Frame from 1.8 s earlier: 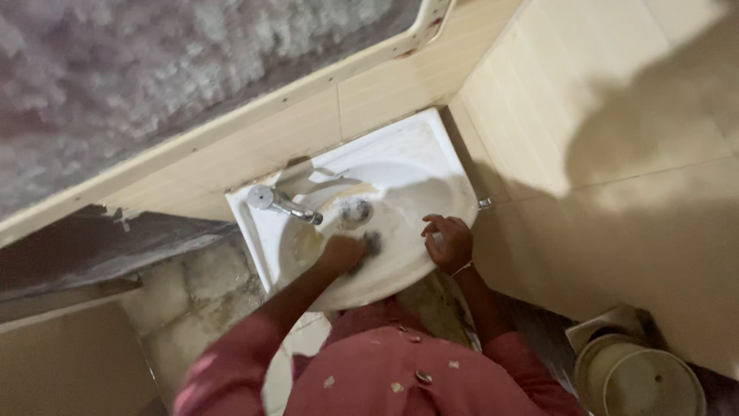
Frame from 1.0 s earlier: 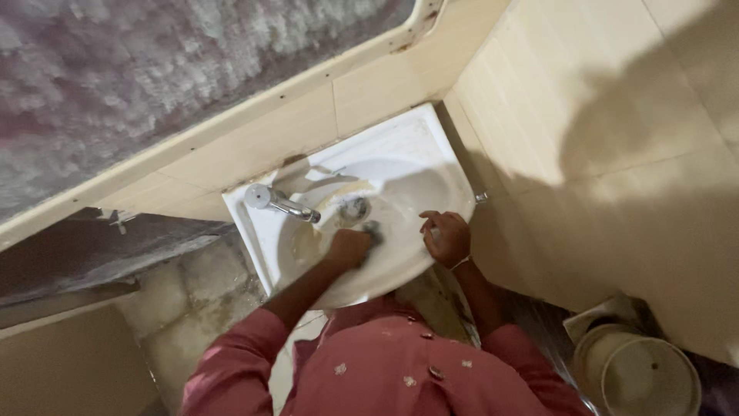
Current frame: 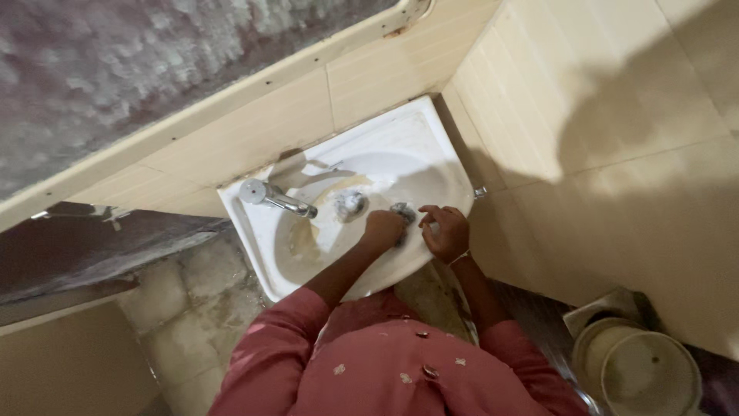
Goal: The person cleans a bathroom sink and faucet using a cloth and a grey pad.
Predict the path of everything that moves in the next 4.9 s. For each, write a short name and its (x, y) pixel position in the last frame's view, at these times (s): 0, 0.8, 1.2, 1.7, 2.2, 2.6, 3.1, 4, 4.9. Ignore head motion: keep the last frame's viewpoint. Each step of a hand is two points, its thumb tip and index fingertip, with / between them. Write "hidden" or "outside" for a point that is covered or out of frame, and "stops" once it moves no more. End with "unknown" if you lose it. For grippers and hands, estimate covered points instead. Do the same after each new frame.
grey scrubbing pad: (402, 214) (390, 185) (408, 198) (382, 205) (372, 214) (366, 242) (355, 242) (430, 196) (360, 244)
left hand: (391, 229)/(388, 227) (390, 209)/(386, 209) (398, 217)/(396, 215) (381, 231)/(382, 216) (373, 234)/(374, 222) (357, 251)/(356, 247) (346, 256)/(348, 252) (408, 219)/(403, 218) (351, 252)/(346, 248)
right hand: (425, 225)/(421, 211) (427, 226)/(425, 211) (421, 228)/(420, 216) (388, 245)/(392, 235) (393, 235)/(393, 229) (399, 234)/(399, 227) (399, 229)/(399, 221) (403, 229)/(404, 220) (408, 229)/(407, 225)

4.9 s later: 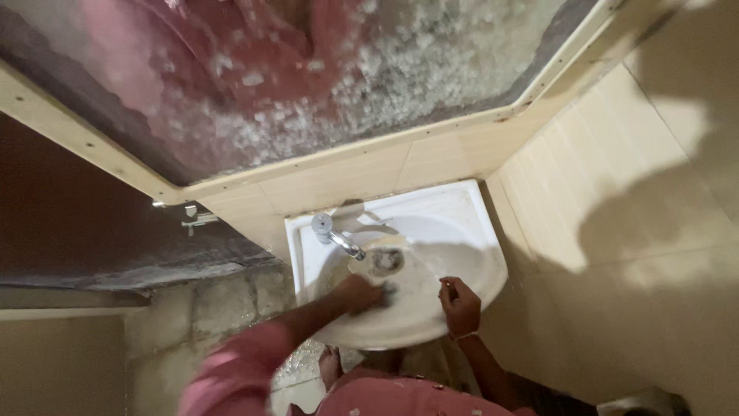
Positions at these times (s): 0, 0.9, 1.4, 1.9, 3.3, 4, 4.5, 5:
grey scrubbing pad: (386, 294) (393, 286) (361, 293) (419, 278) (360, 301) (350, 261) (350, 256) (381, 230)
left hand: (376, 300)/(371, 296) (378, 294)/(376, 290) (356, 301)/(355, 297) (400, 293)/(402, 290) (341, 322)/(341, 310) (302, 269)/(289, 246) stops
right hand: (442, 284)/(442, 280) (441, 280)/(442, 277) (438, 281)/(440, 276) (439, 282)/(440, 276) (412, 291)/(414, 276) (345, 251)/(351, 244) (361, 244)/(360, 237) (372, 241)/(376, 237)

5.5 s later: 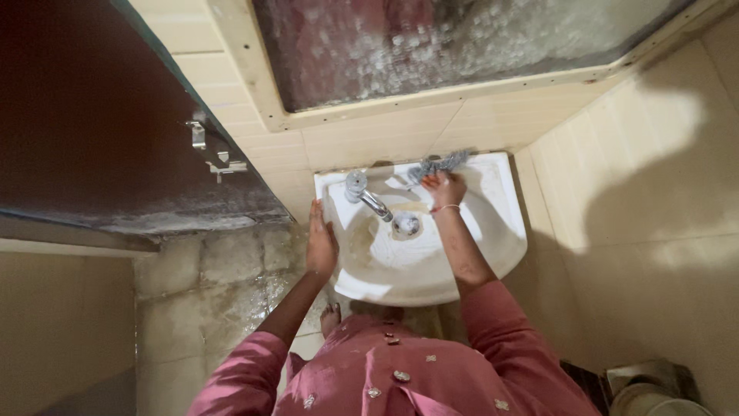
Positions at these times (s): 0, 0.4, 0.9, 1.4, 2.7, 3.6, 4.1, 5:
grey scrubbing pad: (436, 166) (378, 186) (392, 198) (428, 179) (445, 221) (439, 234) (408, 248) (404, 223)
right hand: (444, 170)/(449, 172) (390, 192)/(391, 183) (404, 202)/(404, 200) (423, 201)/(417, 198) (433, 225)/(433, 223) (430, 225)/(433, 229) (410, 244)/(410, 239) (417, 221)/(417, 221)

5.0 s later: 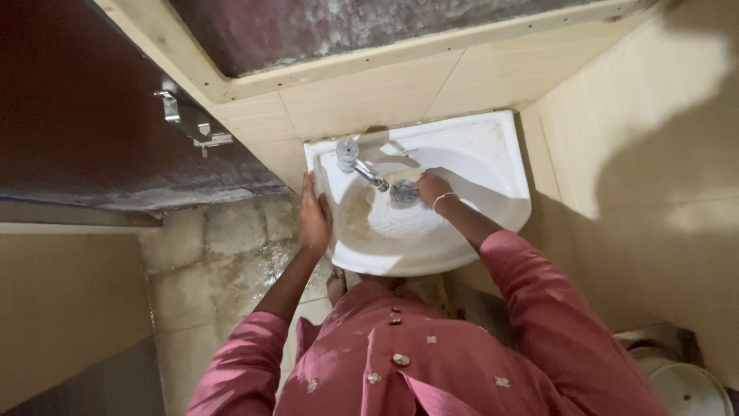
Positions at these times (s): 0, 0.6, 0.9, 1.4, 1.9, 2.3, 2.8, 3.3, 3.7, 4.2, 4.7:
grey scrubbing pad: (405, 191) (396, 194) (410, 190) (428, 184) (449, 189) (383, 189) (357, 218) (352, 225) (447, 179) (374, 195) (356, 213)
right hand: (419, 189)/(418, 188) (406, 193)/(404, 192) (420, 184)/(418, 185) (429, 190)/(424, 187) (438, 202)/(435, 196) (387, 199)/(381, 192) (374, 232)/(381, 227) (360, 235)/(364, 231) (433, 190)/(434, 191) (392, 199)/(393, 200) (365, 220)/(367, 220)

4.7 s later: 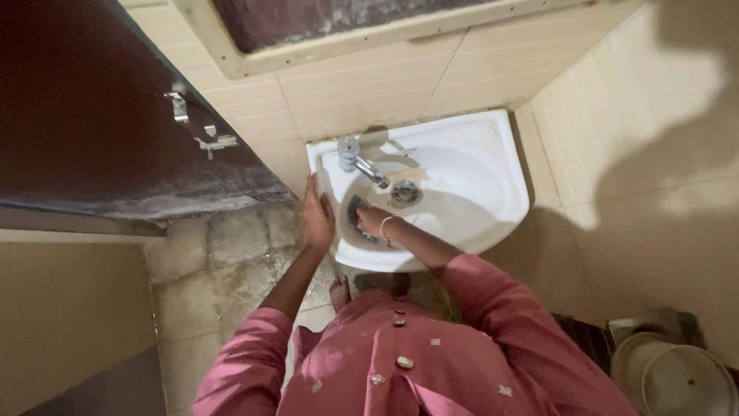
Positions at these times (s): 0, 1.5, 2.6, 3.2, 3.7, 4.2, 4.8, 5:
grey scrubbing pad: (358, 215) hidden (417, 203) (420, 203) (422, 203) (420, 183) (394, 213) (359, 248)
cream-framed mirror cabinet door: (329, 21) (303, 35) (280, 76) (537, 103) (700, 87) stops
left hand: (324, 193)/(310, 173) (278, 141)/(228, 91) (231, 155)/(237, 119) (427, 275)/(429, 256) (502, 327)/(519, 291) (342, 221)/(329, 189) (341, 209)/(330, 181) (337, 207)/(330, 181)
right hand: (367, 221)/(370, 221) (436, 215)/(439, 214) (419, 216)/(420, 215) (420, 215)/(420, 203) (422, 222)/(421, 208) (416, 191)/(415, 178) (393, 218)/(393, 209) (380, 255)/(374, 244)

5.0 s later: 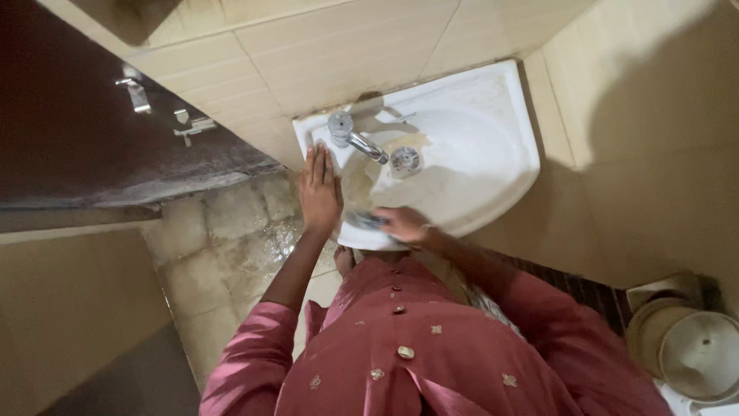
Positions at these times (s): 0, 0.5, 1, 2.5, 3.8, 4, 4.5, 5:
grey scrubbing pad: (364, 220) (355, 221) (376, 215) (392, 208) (446, 173) (428, 184) (382, 210) (388, 214)
left hand: (337, 178)/(327, 151) (334, 177)/(326, 149) (335, 176)/(330, 151) (383, 220)/(370, 189) (390, 225)/(375, 192) stops
right hand: (386, 226)/(379, 214) (378, 228)/(371, 216) (387, 218)/(381, 211) (398, 216)/(393, 209) (439, 194)/(427, 175) (400, 221)/(385, 208) (405, 212)/(395, 204) (405, 214)/(400, 212)

